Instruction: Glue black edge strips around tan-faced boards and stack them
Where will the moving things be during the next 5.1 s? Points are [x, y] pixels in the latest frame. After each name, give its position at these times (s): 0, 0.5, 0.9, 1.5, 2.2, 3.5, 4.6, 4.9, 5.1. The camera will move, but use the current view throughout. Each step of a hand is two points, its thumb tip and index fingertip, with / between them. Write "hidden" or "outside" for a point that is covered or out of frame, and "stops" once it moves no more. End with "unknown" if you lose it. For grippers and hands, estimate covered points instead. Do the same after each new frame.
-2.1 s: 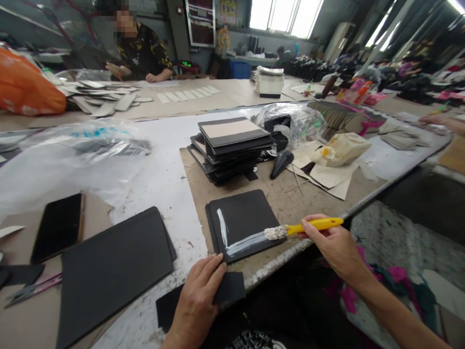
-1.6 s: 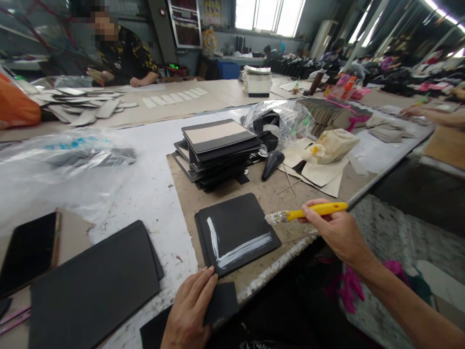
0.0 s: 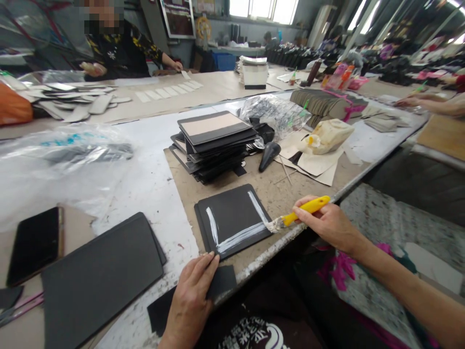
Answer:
yellow-handled glue brush: [297, 213] [268, 224] [250, 231] [272, 224] [291, 219] [296, 217] [241, 228] [249, 212] [291, 199]
right hand: [294, 208]/[293, 211] [268, 214]/[270, 215] [247, 219]/[254, 221] [270, 212]/[277, 217] [287, 209]/[294, 213] [292, 209]/[300, 212] [235, 216]/[244, 220] [246, 201]/[253, 205] [287, 193]/[293, 196]

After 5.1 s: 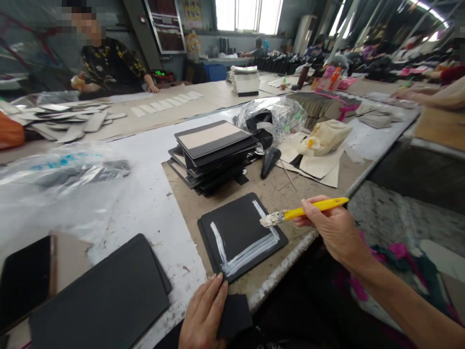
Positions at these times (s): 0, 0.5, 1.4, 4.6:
yellow-handled glue brush: [302, 210] [317, 224] [316, 232] hidden
black edge strips: [227, 321] [228, 318] [188, 313] hidden
left hand: [208, 323]/[227, 286] [211, 319]/[229, 285] [194, 297]/[198, 278] unknown
right hand: [298, 204]/[303, 206] [313, 215]/[317, 217] [311, 209]/[308, 223] unknown

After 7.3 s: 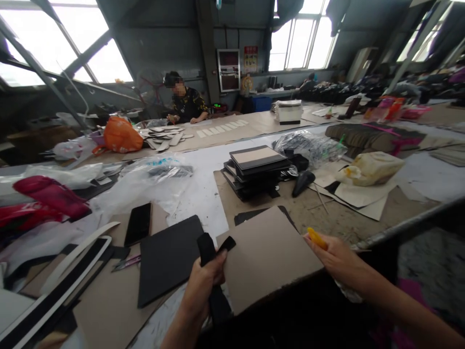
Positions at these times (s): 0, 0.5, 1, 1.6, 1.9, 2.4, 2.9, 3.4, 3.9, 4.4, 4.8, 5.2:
yellow-handled glue brush: [324, 248] [325, 239] [337, 234] [336, 257] [336, 268] [331, 292] [317, 241] [304, 226] [303, 231] stops
black edge strips: [213, 269] [222, 266] [205, 249] [209, 268] [225, 265] [253, 264] [221, 267] [233, 256] [239, 253] stops
tan sheet: [266, 257] [267, 236] [291, 263] [259, 254] [274, 253] [276, 234] [265, 254] [271, 234] stops
left hand: [228, 249]/[215, 262] [230, 234]/[225, 252] [229, 246]/[221, 233] [229, 245]/[221, 248] [242, 244]/[231, 258] [274, 251]/[263, 255] [238, 240]/[229, 249] [249, 235]/[240, 241] [250, 238]/[245, 241] stops
right hand: [299, 239]/[299, 250] [300, 226]/[309, 238] [309, 240]/[323, 252] unknown

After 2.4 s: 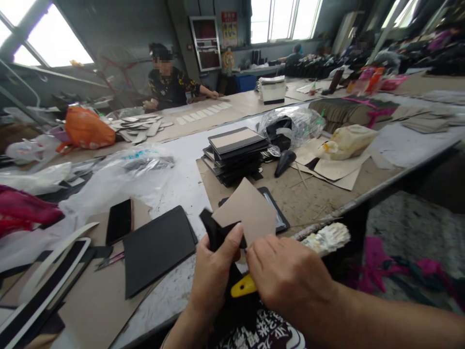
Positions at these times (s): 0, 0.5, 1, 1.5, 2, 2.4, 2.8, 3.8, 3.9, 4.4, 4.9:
yellow-handled glue brush: [292, 259] [289, 215] [283, 203] [283, 207] stops
black edge strips: [223, 244] [197, 251] [214, 240] [222, 235] [224, 239] [225, 236] [224, 236] [227, 234] stops
tan sheet: [246, 213] [241, 233] [251, 215] [253, 217] stops
left hand: [242, 230]/[235, 235] [213, 224]/[206, 234] [229, 218]/[221, 225] [233, 221]/[228, 224] stops
right hand: [254, 252]/[253, 260] [268, 213]/[276, 223] [269, 204]/[275, 209] [270, 208]/[278, 214] stops

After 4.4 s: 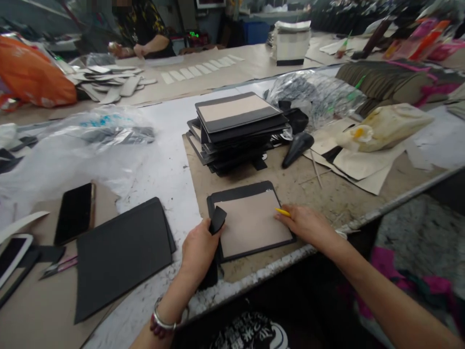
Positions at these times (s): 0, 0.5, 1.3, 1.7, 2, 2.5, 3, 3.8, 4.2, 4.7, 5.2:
yellow-handled glue brush: [289, 214] [289, 216] [288, 216] [289, 215] [289, 216] [288, 216] [287, 215] [270, 211] [261, 208] [295, 204] [283, 222]
black edge strips: [214, 239] [214, 241] [214, 239] [216, 238] [215, 237] [214, 239] [214, 238] [218, 249] [223, 249] [222, 248] [211, 280]
left hand: [220, 225]/[216, 231] [222, 226]/[217, 230] [222, 224]/[217, 230] [221, 224]/[217, 229] [220, 224]/[217, 229] [222, 225]/[217, 229] [222, 225]/[216, 227] [226, 248]/[234, 222] [229, 248]/[233, 223] [231, 248]/[232, 223] [206, 278]/[222, 257]

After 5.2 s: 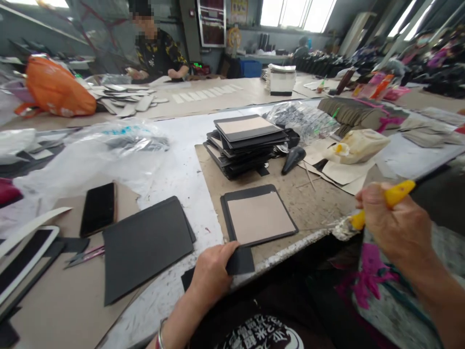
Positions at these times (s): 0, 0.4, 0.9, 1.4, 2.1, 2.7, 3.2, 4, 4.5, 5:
yellow-handled glue brush: [288, 211] [279, 224] [284, 225] [320, 221] [281, 249] [310, 242] [272, 231] [317, 224] [319, 231] [290, 233]
black edge strips: [229, 265] [222, 280] stops

